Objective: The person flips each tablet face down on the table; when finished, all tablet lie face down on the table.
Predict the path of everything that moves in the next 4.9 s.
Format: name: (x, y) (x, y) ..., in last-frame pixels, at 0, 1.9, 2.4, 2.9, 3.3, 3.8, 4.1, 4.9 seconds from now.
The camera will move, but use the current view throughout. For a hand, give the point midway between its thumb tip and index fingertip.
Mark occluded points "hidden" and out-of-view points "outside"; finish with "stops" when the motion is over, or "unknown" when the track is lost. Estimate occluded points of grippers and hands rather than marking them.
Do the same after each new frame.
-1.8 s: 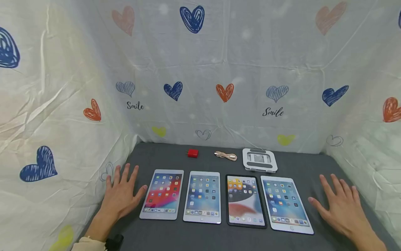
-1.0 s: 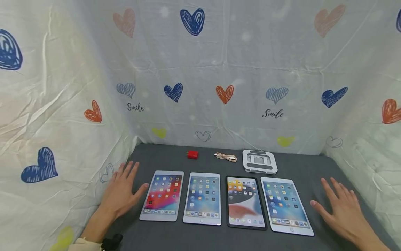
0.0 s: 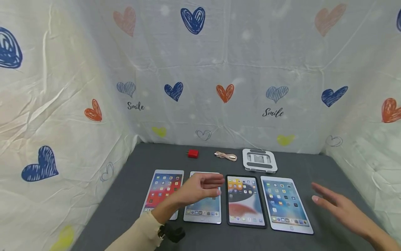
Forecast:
gold tablet with white bezel and blue wallpaper: (286, 203) (293, 205) (310, 203) (304, 200) (290, 200) (276, 201) (282, 202) (291, 207)
left hand: (220, 184) (273, 202) (288, 204) (291, 184) (282, 182) (267, 186) (268, 191) (274, 197)

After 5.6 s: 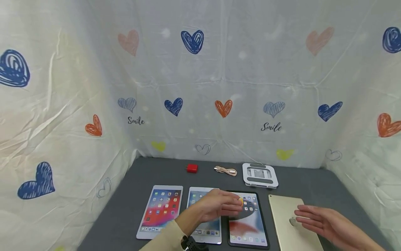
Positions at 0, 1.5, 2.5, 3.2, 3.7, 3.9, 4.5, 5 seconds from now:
gray tablet with black bezel: (247, 218) (255, 214) (261, 211) (243, 212) (235, 215) (237, 216) (247, 218) (248, 219)
left hand: (238, 200) (234, 210) (252, 187) (232, 186) (217, 193) (217, 198) (228, 203) (228, 204)
right hand: (300, 210) (273, 201) (270, 190) (245, 192) (253, 204) (255, 208) (265, 209) (263, 208)

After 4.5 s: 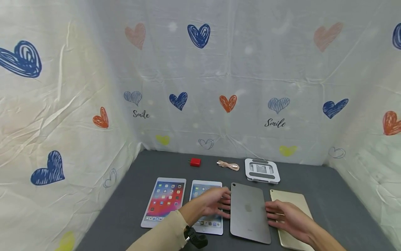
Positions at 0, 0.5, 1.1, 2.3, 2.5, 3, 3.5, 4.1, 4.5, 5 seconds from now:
gold tablet with white bezel and blue wallpaper: (206, 206) (206, 206) (206, 206) (209, 205) (214, 204) (231, 206) (232, 204) (220, 202) (211, 203) (204, 204)
left hand: (230, 196) (230, 198) (196, 191) (191, 192) (198, 193) (212, 196) (221, 181) (214, 176) (199, 177) (189, 186)
right hand: (267, 204) (265, 203) (241, 194) (228, 196) (232, 195) (246, 192) (243, 186) (223, 182) (217, 186) (224, 196)

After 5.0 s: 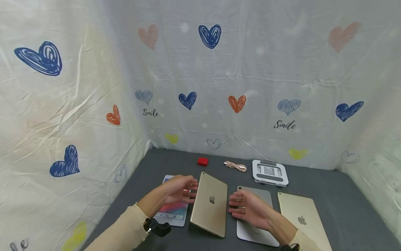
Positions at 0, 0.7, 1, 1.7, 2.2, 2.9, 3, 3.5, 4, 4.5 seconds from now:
gold tablet with white bezel and red wallpaper: (172, 201) (172, 201) (172, 201) (172, 201) (172, 201) (177, 198) (179, 199) (196, 200) (193, 197) (184, 193)
left hand: (196, 184) (200, 191) (198, 191) (154, 186) (154, 189) (163, 190) (166, 190) (181, 184) (193, 172) (183, 170)
right hand: (231, 196) (235, 199) (234, 197) (204, 187) (193, 191) (191, 186) (193, 186) (210, 185) (198, 178) (188, 174)

